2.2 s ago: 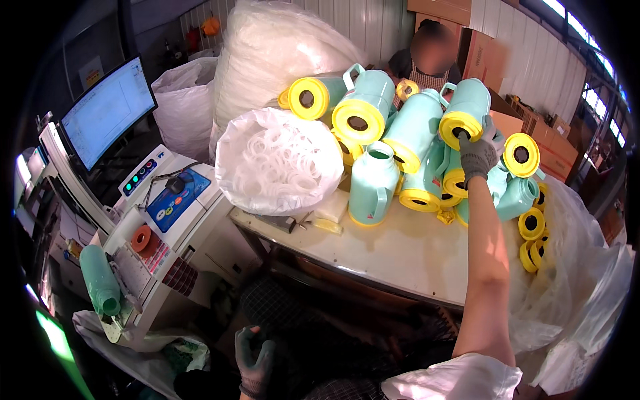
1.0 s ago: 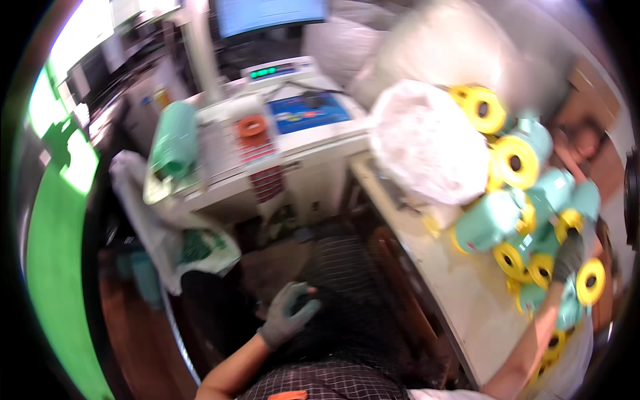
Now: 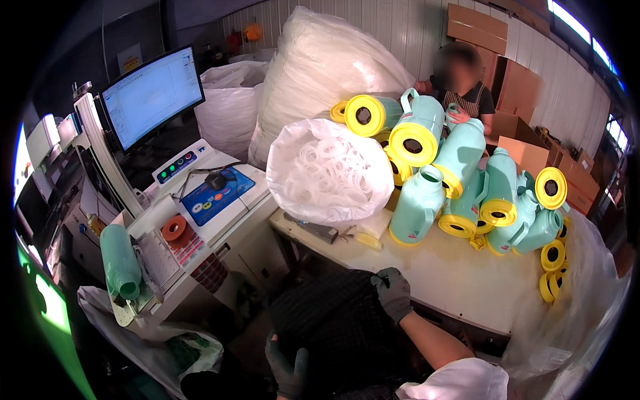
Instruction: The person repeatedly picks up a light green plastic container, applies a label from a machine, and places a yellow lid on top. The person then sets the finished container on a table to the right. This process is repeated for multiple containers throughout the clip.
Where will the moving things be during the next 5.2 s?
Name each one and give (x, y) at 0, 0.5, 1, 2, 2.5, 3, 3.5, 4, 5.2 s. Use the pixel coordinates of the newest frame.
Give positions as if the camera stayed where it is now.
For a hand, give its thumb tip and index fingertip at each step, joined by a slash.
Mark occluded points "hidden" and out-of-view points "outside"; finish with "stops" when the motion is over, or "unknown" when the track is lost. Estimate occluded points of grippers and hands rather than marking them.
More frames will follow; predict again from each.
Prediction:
left hand: (304, 350)/(275, 334) (304, 352)/(290, 346) (307, 356)/(288, 348) (305, 355)/(299, 345) (150, 367)/(149, 353) (240, 345)/(229, 339) (266, 361)/(252, 355) (271, 364)/(256, 356) (176, 384)/(164, 386)
right hand: (376, 281)/(380, 275) (323, 323)/(329, 303) (264, 255)/(277, 206) (258, 329)/(249, 308) (390, 229)/(402, 213) (252, 211)/(270, 157) (259, 289)/(258, 264) (241, 245)/(259, 196) (255, 329)/(244, 318)

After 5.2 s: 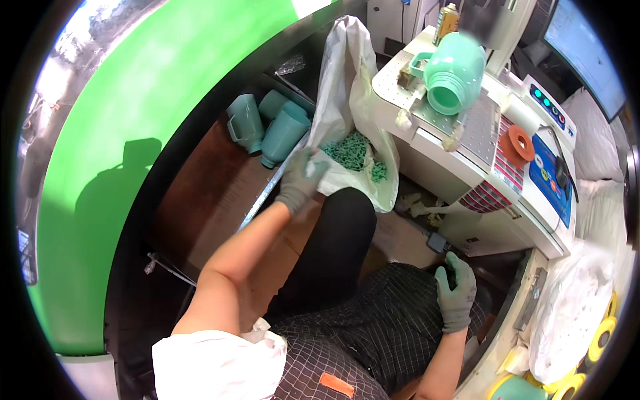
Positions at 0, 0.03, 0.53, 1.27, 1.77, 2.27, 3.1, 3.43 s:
light green container shell with handle: (245, 122) (245, 122) (252, 116) (279, 184) (408, 346) (423, 353) (390, 317) (372, 318)
small green plastic scrap: hidden hidden hidden hidden (400, 372) (408, 365) (422, 349) (501, 343)
left hand: (332, 169)/(320, 152) (322, 166)/(310, 151) (258, 123)/(239, 123) (243, 193)/(252, 168) (376, 374)/(419, 355) (399, 375)/(457, 345) (399, 356)/(433, 309) (385, 362)/(419, 319)
right hand: (440, 273)/(450, 258) (441, 272)/(451, 257) (425, 271)/(434, 258) (409, 263)/(420, 240) (398, 351)/(395, 326) (416, 373)/(424, 362) (428, 347)/(421, 342) (491, 330)/(499, 317)

